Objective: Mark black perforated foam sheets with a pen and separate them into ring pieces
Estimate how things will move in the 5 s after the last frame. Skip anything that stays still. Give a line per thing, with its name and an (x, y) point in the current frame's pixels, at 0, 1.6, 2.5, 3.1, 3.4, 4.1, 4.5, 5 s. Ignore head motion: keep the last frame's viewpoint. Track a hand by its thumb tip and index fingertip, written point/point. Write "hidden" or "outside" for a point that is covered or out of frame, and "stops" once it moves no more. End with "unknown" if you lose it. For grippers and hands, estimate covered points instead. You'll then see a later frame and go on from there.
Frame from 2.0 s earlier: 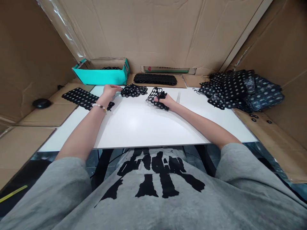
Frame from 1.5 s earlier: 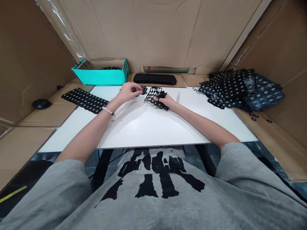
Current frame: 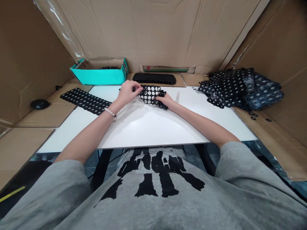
black foam lattice sheet: (152, 96) (153, 96) (154, 98) (156, 98) (158, 98) (154, 97) stops
left hand: (142, 88)/(140, 89) (140, 89)/(139, 87) (139, 88)/(138, 85) (149, 99)/(150, 94) (153, 102)/(150, 100) unknown

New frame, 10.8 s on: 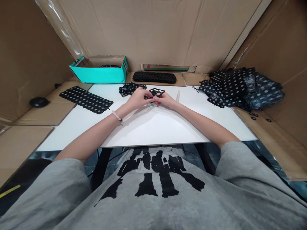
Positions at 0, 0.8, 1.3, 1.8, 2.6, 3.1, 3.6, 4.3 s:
black foam lattice sheet: (155, 94) (152, 94) (151, 94) (163, 65) (151, 76) stops
left hand: (154, 100)/(152, 99) (130, 81)/(130, 82) (114, 87)/(113, 89) (111, 96)/(107, 99) (110, 96)/(109, 99) (110, 96)/(109, 99) (109, 102)/(109, 102) (109, 104)/(110, 103)
right hand: (151, 98)/(155, 101) (148, 100)/(155, 101) (152, 95)/(159, 95) (169, 29)/(165, 35) (169, 72)/(169, 73) (158, 73)/(157, 73) (142, 79)/(141, 78) (151, 76)/(153, 74)

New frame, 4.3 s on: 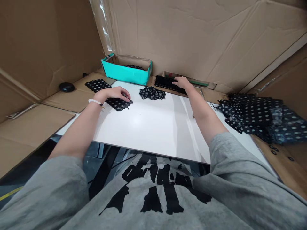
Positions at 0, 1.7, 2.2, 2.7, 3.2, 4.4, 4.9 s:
black perforated foam sheet: (107, 93) hidden (148, 121) (157, 118) (159, 117) (162, 117) (162, 117)
white pen: (195, 111) (195, 111) (195, 111) (195, 111) (208, 106) (207, 109) (204, 110)

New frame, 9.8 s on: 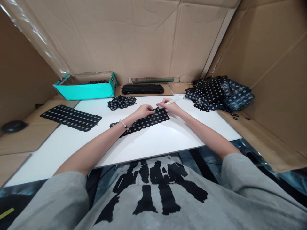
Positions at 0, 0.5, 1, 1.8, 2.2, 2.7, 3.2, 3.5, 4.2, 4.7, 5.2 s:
white pen: (170, 102) (169, 104) (167, 107) (169, 105) (167, 107) (169, 104) (167, 106) (168, 106) (164, 108) stops
left hand: (155, 113)/(153, 113) (156, 113)/(154, 114) (156, 114)/(154, 114) (156, 116)/(155, 109) (155, 115)/(153, 107) (153, 115)/(151, 116) (154, 114)/(153, 116) (154, 113)/(152, 116) (155, 114)/(152, 116) (154, 118)/(153, 112) (153, 117)/(154, 113)
right hand: (158, 105)/(164, 106) (158, 106)/(163, 107) (157, 107)/(161, 108) (158, 110)/(163, 110) (157, 109)/(162, 110) (158, 109)/(163, 110) (155, 109)/(159, 111) (155, 108)/(158, 111) (154, 110)/(157, 111) stops

